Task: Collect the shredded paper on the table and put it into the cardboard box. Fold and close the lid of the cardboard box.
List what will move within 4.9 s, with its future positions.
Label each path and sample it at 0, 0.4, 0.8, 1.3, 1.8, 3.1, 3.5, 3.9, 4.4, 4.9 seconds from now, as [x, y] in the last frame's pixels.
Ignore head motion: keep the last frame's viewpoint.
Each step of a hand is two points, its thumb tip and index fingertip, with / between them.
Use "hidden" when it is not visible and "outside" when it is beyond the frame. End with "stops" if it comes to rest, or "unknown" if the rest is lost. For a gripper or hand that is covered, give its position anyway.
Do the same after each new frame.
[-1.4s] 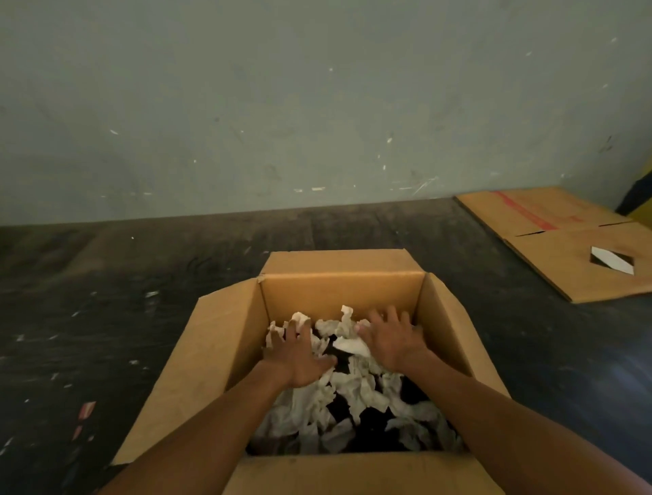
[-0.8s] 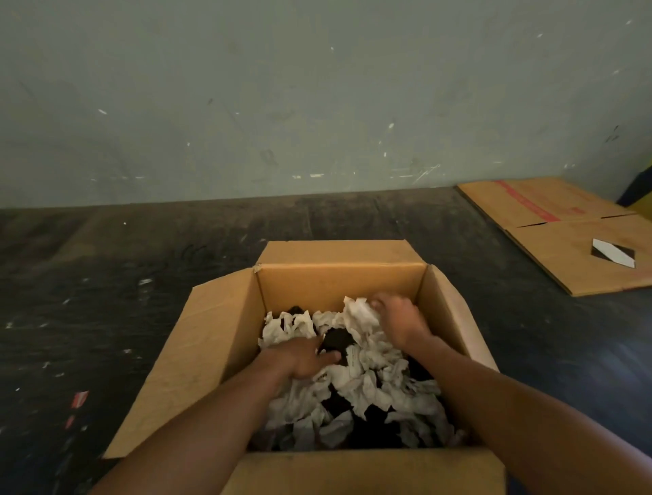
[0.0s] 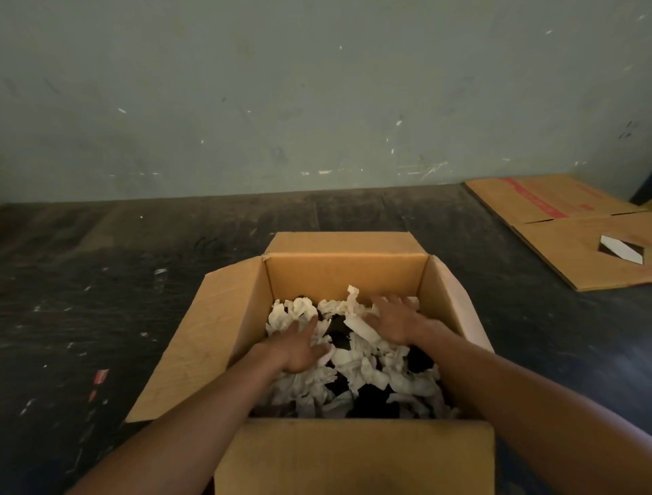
cardboard box with red print: [349, 347] [349, 347] [349, 347] [346, 352] [342, 383] [350, 399] [344, 388] [345, 390] [346, 408] [347, 397]
white shredded paper: [354, 357] [349, 351] [342, 370] stops
left hand: [328, 344]/[313, 314] [328, 388]/[314, 362] [281, 343]/[287, 322] [231, 392]/[212, 341] [215, 419]/[202, 372] [213, 430]/[196, 367] [293, 472]/[300, 424] [292, 475]/[299, 431] [185, 411]/[245, 427] [209, 402]/[207, 379]
right hand: [364, 312]/[371, 293] [371, 392]/[366, 348] [435, 294]/[431, 279] [514, 405]/[518, 414] [577, 373]/[574, 348] [348, 468]/[362, 403] [399, 481]/[385, 423] outside/[477, 443] [499, 489]/[474, 448] [488, 407]/[503, 359]

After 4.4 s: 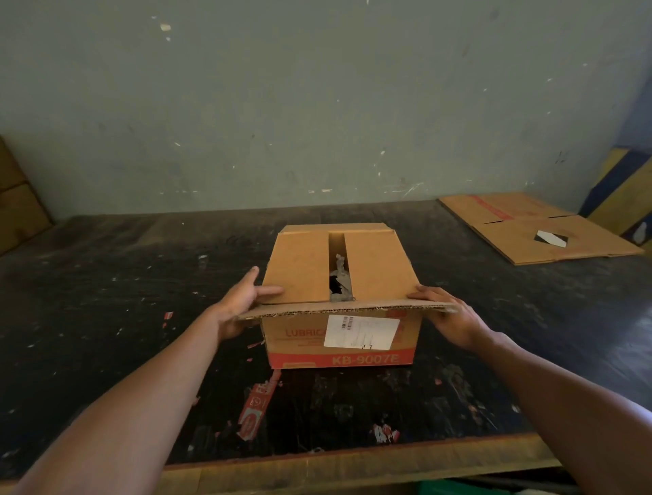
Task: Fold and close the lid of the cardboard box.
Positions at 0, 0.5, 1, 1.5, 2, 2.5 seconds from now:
left hand: [257, 269]/[284, 291] [267, 270]/[261, 273] [298, 266]/[275, 254] [301, 266]/[277, 258] [302, 265]/[275, 258] [302, 264]/[270, 248]
right hand: [418, 309]/[407, 293] [411, 268]/[424, 254] [393, 261]/[395, 262] [378, 227]/[384, 223] [374, 202]/[387, 199] [389, 211]/[387, 213]

